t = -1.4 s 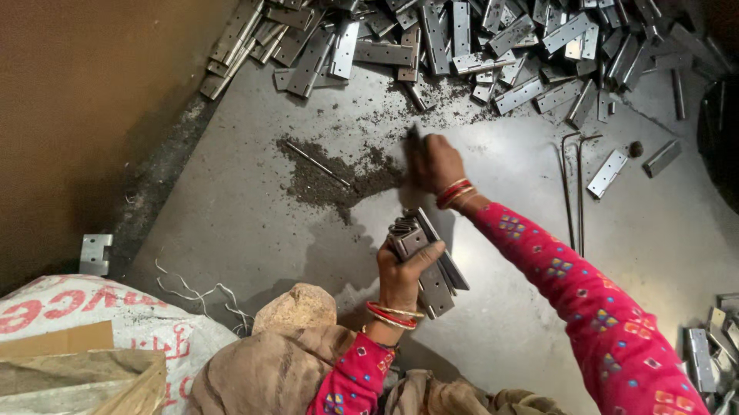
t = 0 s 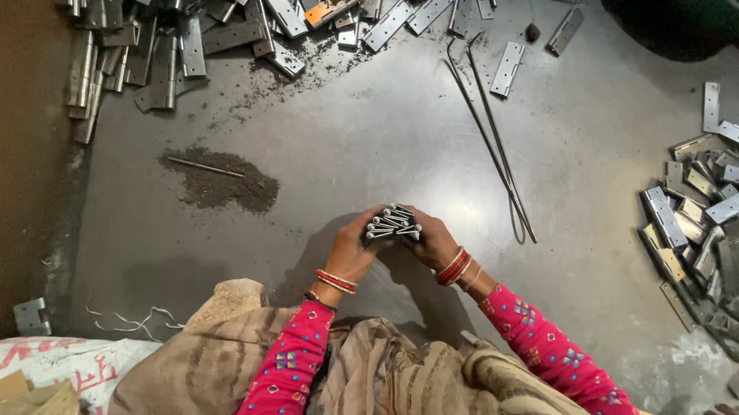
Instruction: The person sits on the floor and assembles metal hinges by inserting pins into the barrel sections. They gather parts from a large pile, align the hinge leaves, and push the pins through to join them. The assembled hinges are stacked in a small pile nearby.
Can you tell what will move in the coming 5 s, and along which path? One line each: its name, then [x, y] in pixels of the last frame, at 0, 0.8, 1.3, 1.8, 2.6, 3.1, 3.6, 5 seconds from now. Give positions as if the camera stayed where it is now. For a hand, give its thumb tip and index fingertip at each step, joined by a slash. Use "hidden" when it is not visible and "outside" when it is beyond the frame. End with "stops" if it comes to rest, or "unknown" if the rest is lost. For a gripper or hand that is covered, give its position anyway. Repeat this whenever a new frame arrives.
stack of metal hinges: [393, 224] [414, 238] [437, 246] [428, 281] hidden hidden hidden hidden
long wire tongs: [494, 141] [494, 141] [494, 141] [494, 141] [494, 141] [481, 113] [557, 132] hidden
thin metal hinge pin: [206, 167] [206, 167] [206, 167] [206, 167] [206, 167] [206, 167] [192, 148] hidden
left hand: [390, 241]/[383, 207] [400, 244]/[409, 214] [407, 259]/[425, 230] [438, 281]/[426, 245] [415, 254]/[413, 233] [392, 253]/[379, 241] [191, 137]/[196, 134] [126, 192]/[95, 185]
right hand: [395, 238]/[394, 209] [412, 249]/[413, 222] [430, 259]/[432, 232] [429, 263]/[416, 254] [614, 217]/[626, 209] [492, 186]/[505, 184] [535, 200]/[553, 200] unknown

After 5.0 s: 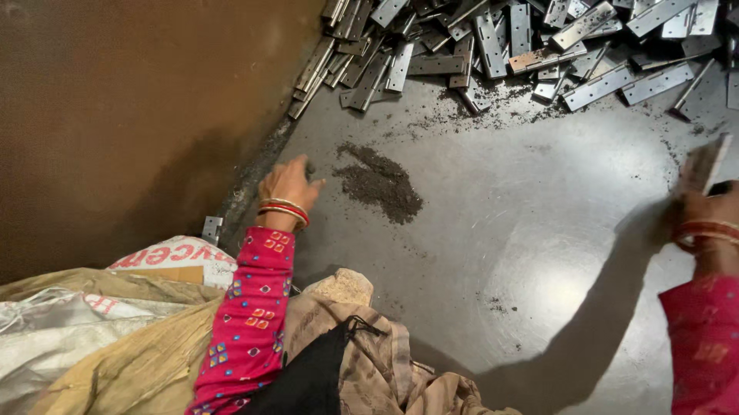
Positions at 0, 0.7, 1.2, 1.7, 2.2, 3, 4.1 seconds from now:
silver folded hinge: hidden [499, 344] [379, 196] [429, 133] [369, 148] [351, 180] [545, 246]
small heap of dark grit: [381, 184] [381, 184] [381, 184] [381, 184] [349, 179] [336, 189] [336, 189]
left hand: [321, 183]/[305, 169] [372, 188]/[358, 170] [454, 203]/[444, 192] [453, 184]/[448, 186] [445, 173]/[436, 173] [464, 178]/[455, 176] [509, 218]/[517, 217]

